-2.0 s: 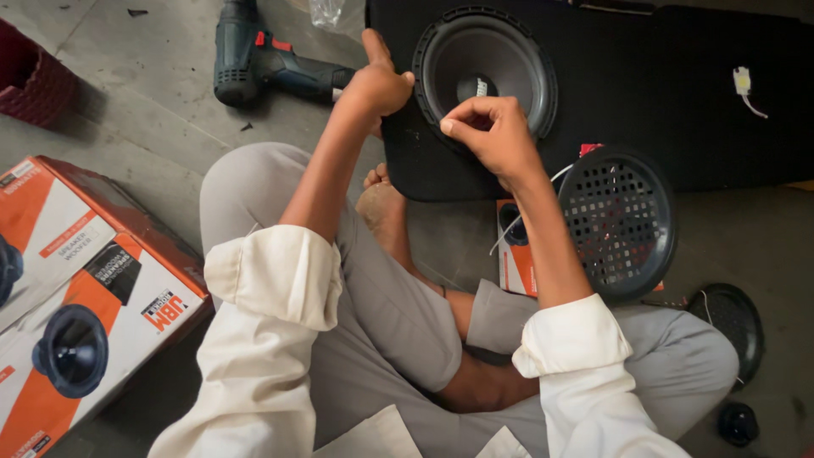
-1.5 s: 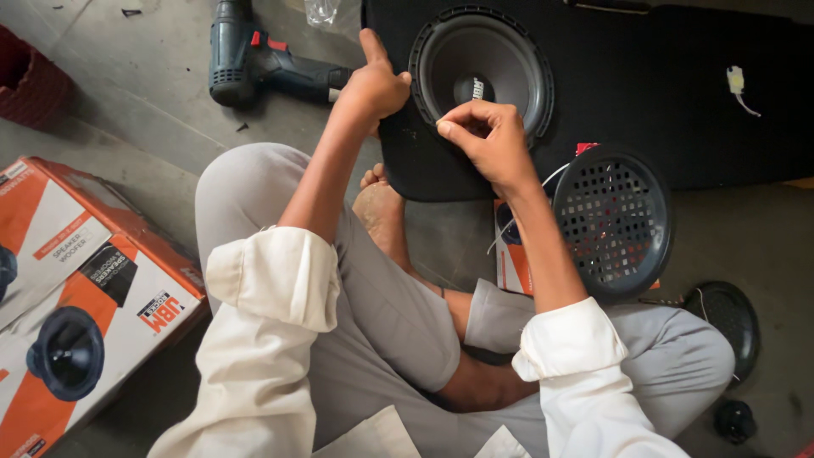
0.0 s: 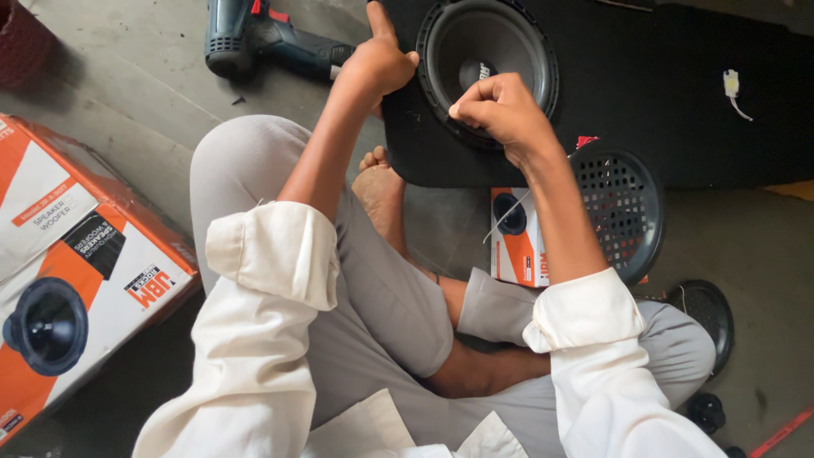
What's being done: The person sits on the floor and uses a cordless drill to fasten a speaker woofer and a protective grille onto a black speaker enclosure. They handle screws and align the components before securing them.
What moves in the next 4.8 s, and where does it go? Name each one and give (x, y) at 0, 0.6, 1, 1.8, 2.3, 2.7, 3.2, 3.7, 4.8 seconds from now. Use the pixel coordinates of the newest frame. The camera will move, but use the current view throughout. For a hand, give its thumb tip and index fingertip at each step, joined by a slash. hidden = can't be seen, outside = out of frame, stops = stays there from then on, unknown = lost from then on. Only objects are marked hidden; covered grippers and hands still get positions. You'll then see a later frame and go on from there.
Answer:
left hand: (414, 57)/(356, 0) (410, 54)/outside (412, 52)/outside (410, 52)/outside (413, 48)/outside (409, 52)/outside (414, 51)/outside (414, 55)/outside (458, 90)/(463, 73)
right hand: (456, 113)/(456, 116) (453, 111)/(455, 115) (455, 111)/(457, 114) (453, 106)/(455, 107) (451, 105)/(452, 108) (449, 105)/(451, 107) (447, 106)/(448, 107) (452, 108)/(452, 109) (468, 85)/(467, 88)

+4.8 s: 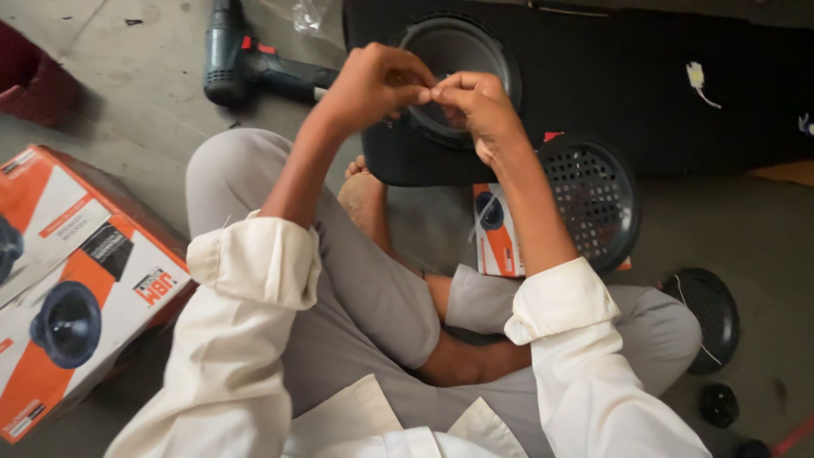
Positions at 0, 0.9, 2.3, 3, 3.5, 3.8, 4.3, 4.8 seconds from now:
round perforated speaker grille with light-blue rim and wire: (585, 204) (583, 207) (637, 146) (628, 142) (573, 64) (504, 48) (476, 55) (465, 53)
small dark screw: (430, 93) hidden (603, 177) (595, 173) (508, 63) (449, 71) hidden hidden
left hand: (423, 96)/(426, 81) (203, 140)/(193, 157) (602, 223)/(604, 178) (591, 210)/(593, 167) (499, 83)/(510, 78) (441, 64)/(448, 78) (412, 76)/(405, 87) (402, 73)/(394, 92)
right hand: (436, 94)/(436, 97) (555, 274)/(561, 252) (706, 180)/(688, 149) (715, 162)/(707, 133) (581, 121)/(564, 123) (587, 56)/(571, 60) (551, 55)/(546, 47) (534, 58)/(529, 46)

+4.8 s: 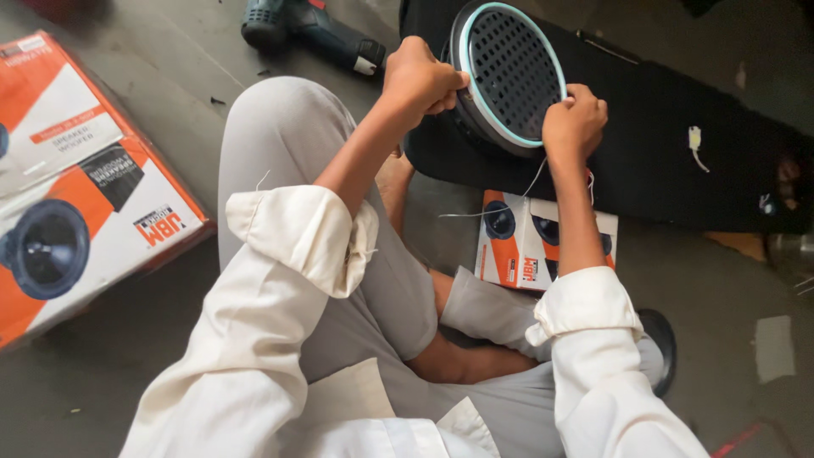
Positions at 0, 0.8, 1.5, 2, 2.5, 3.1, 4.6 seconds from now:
round perforated speaker grille with light-blue rim and wire: (511, 76) (529, 74) (532, 80) (530, 86) (515, 82) stops
left hand: (462, 75)/(449, 91) (509, 63)/(507, 98) (517, 76)/(491, 120) (513, 84)/(484, 124) (480, 76)/(461, 86) (450, 72)/(437, 72) (477, 80)/(395, 36)
right hand: (570, 101)/(567, 89) (563, 111)/(554, 104) (584, 101)/(572, 99) (584, 100)/(579, 96) (577, 100)/(566, 100) (568, 92)/(568, 92) (568, 86)/(584, 81)

